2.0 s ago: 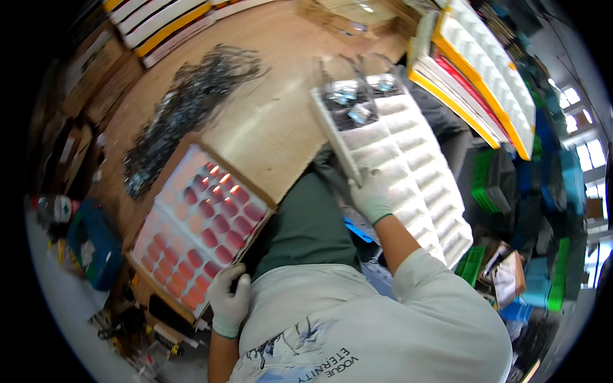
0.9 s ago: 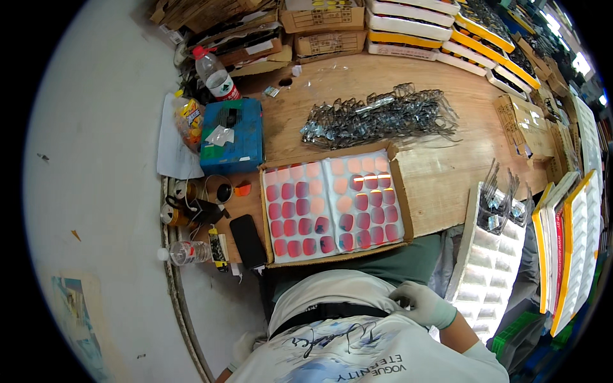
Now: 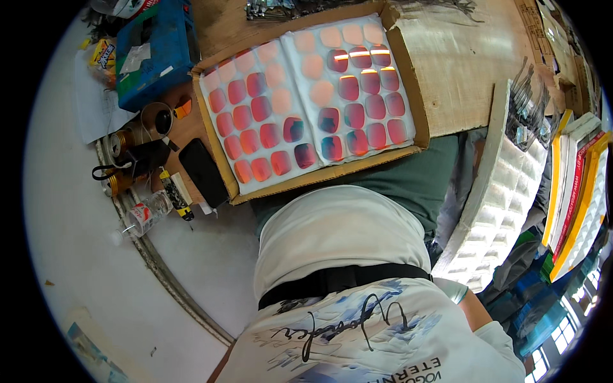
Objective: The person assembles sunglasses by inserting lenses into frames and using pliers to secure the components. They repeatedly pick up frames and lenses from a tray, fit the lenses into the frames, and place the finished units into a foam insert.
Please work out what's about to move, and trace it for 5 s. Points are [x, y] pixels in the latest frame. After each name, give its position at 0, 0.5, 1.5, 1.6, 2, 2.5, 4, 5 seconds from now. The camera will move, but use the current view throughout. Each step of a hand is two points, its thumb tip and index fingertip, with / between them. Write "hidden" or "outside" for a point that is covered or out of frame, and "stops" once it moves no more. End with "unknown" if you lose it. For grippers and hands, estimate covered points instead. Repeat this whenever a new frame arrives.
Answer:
left hand: [264, 315]/[257, 307] [252, 330]/[243, 325] [255, 330]/[258, 312] [258, 323]/[264, 306] [300, 304]/[304, 285] [314, 293]/[314, 286] [327, 286]/[320, 245] [321, 296]/[326, 259]
right hand: [422, 305]/[424, 295] [434, 273]/[433, 265] [457, 299]/[457, 288] [434, 287]/[430, 274] [422, 277]/[408, 267] [364, 274]/[356, 257] [373, 290]/[363, 255] [360, 285]/[354, 263]

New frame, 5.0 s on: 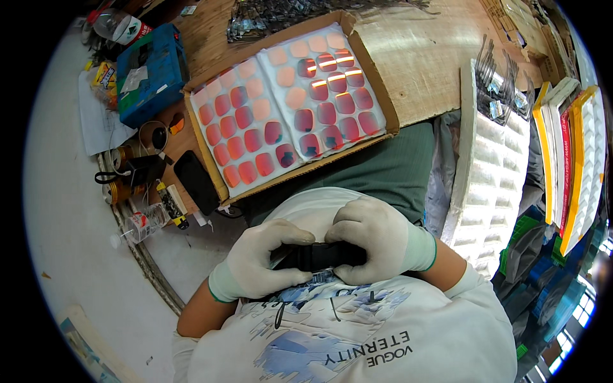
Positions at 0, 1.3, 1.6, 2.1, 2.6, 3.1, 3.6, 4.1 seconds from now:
grey translucent sunglasses frame: hidden hidden hidden [247, 32] [210, 24] [237, 138] [292, 204] [291, 193]
pink-orange mirrored lens: [239, 97] [239, 97] [239, 97] [239, 97] [273, 104] [325, 117] [328, 117] [325, 127]
left hand: [307, 281]/[308, 240] [301, 274]/[308, 251] [277, 229]/[283, 212] [244, 21]/[239, 29] [210, 15]/[212, 17] [244, 155]/[242, 136] [288, 231]/[294, 206] [282, 210]/[294, 192]
right hand: [346, 266]/[336, 241] [350, 272]/[336, 244] [355, 245]/[340, 219] [325, 133]/[320, 121] [245, 107]/[245, 97] [341, 127]/[317, 115] [324, 136]/[306, 114] [324, 143]/[309, 125]

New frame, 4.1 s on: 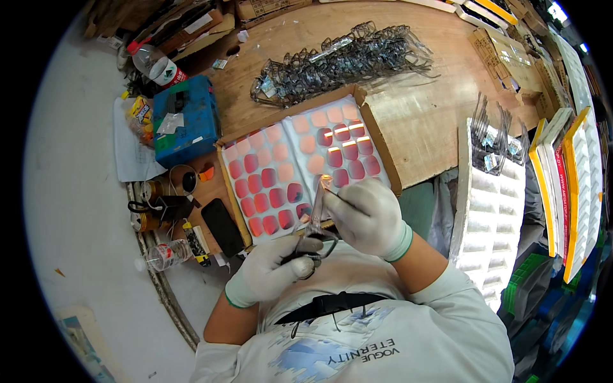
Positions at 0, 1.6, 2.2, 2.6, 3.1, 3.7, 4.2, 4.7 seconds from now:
grey translucent sunglasses frame: [311, 245] [296, 241] [329, 231] [334, 222] [341, 215] [400, 189] [390, 201] [356, 217]
pink-orange mirrored lens: [340, 198] [304, 241] [331, 236] [338, 223] [339, 216] [408, 198] [394, 213] hidden
pink-orange mirrored lens: [325, 136] [325, 136] [325, 136] [325, 136] [325, 136] [321, 136] [318, 162] [346, 229]
left hand: [305, 258]/[313, 245] [294, 252]/[300, 243] [324, 248]/[325, 238] [323, 236]/[327, 226] [332, 229]/[327, 221] [325, 134]/[309, 128] [335, 167]/[329, 163] [334, 231]/[336, 215]
right hand: [339, 209]/[328, 195] [315, 243]/[317, 237] [337, 236]/[329, 229] [344, 234]/[344, 229] [345, 226]/[352, 224] [406, 217]/[406, 192] [384, 225]/[379, 188] [360, 241]/[346, 233]

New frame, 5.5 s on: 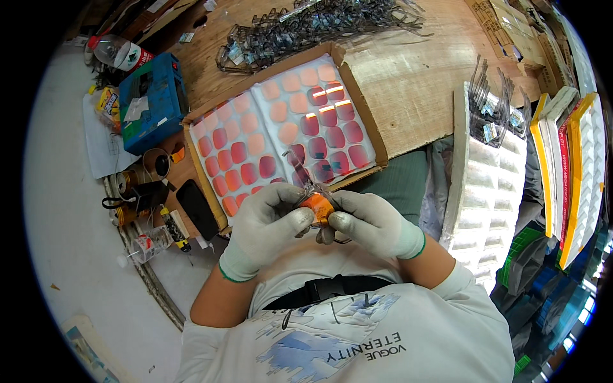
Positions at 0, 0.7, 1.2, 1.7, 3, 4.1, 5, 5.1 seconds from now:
grey translucent sunglasses frame: [321, 206] [323, 210] [319, 219] [310, 246] [403, 117] stops
grey translucent sunglasses frame: hidden hidden hidden hidden [181, 50] [197, 196] [292, 183] [295, 181]
pink-orange mirrored lens: [317, 208] [319, 213] [313, 224] hidden hidden hidden hidden hidden
pink-orange mirrored lens: [219, 138] [219, 138] [219, 138] [219, 138] hidden [302, 156] [359, 183] [356, 184]
left hand: [306, 214]/[306, 198] [311, 228]/[307, 215] [313, 238]/[303, 226] [304, 254]/[300, 235] [193, 51]/[184, 53] [183, 197]/[197, 185] [287, 199]/[294, 191] [288, 198]/[295, 189]
right hand: [334, 218]/[319, 214] [337, 223]/[328, 219] [330, 235]/[326, 223] [337, 263]/[305, 238] [231, 156]/[229, 146] [294, 156]/[289, 152] [355, 196]/[356, 166] [355, 197]/[359, 164]

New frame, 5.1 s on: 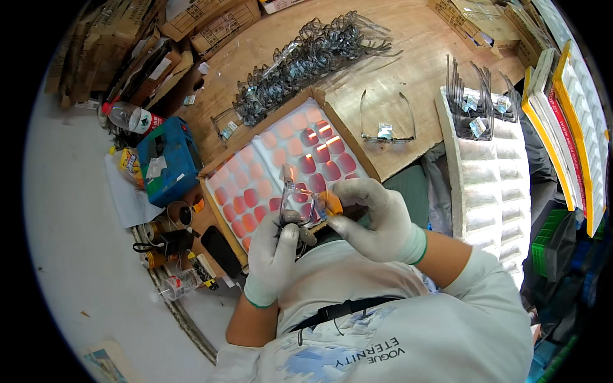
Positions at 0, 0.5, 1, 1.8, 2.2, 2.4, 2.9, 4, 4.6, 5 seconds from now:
grey translucent sunglasses frame: [292, 213] [298, 208] [297, 218] [329, 228] [323, 230] [319, 238] [332, 240] [328, 214] [313, 224] [314, 225]
pink-orange mirrored lens: [330, 204] [303, 209] [297, 216] [326, 234] [326, 229] [325, 233] [333, 229] hidden hidden hidden
pink-orange mirrored lens: [308, 137] [308, 137] [308, 137] [308, 137] [308, 137] [308, 137] [308, 137] [313, 221] [314, 233] [314, 230]
left hand: [288, 227]/[295, 220] [297, 223]/[303, 218] [293, 233]/[300, 226] [317, 243]/[323, 236] [315, 245]/[320, 236] [318, 252]/[313, 244] [319, 256]/[323, 240] [301, 222]/[292, 210] [298, 237]/[306, 222] [300, 232]/[302, 220]
right hand: [340, 216]/[336, 188] [320, 211]/[313, 197] [316, 217]/[318, 213] [341, 238]/[341, 232] [341, 240]/[345, 231] [336, 245]/[341, 238] [339, 242]/[348, 208] [340, 238]/[327, 202] [328, 240]/[318, 240] [328, 238]/[321, 236]

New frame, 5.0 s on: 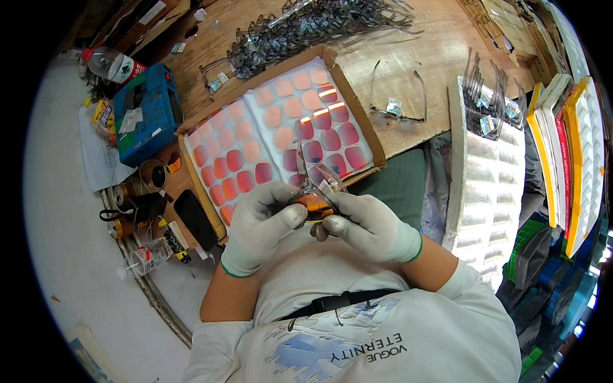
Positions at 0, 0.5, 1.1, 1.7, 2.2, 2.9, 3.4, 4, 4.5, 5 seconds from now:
grey translucent sunglasses frame: [318, 203] [319, 200] [312, 205] [348, 166] [401, 112] stops
grey translucent sunglasses frame: [212, 79] [212, 79] [212, 79] [212, 79] [206, 82] [159, 107] [155, 156] [175, 257] [268, 203] [285, 210]
pink-orange mirrored lens: [200, 155] [200, 155] [200, 155] [200, 155] [200, 155] hidden hidden [221, 193] [270, 211] [291, 214]
left hand: [297, 209]/[299, 194] [305, 207]/[307, 199] [307, 219]/[296, 201] [291, 203]/[291, 182] [209, 91]/[201, 95] [163, 107]/[159, 99] [148, 167]/[154, 146] [193, 273]/[197, 257] [263, 226]/[270, 210] [280, 228]/[283, 221]
right hand: [331, 219]/[320, 215] [332, 217]/[324, 212] [321, 221]/[319, 212] [356, 190]/[338, 168] [395, 130]/[392, 105] [208, 155]/[209, 143] [206, 161]/[207, 152] [225, 194]/[221, 183] [293, 206]/[288, 190] [307, 212]/[308, 207]

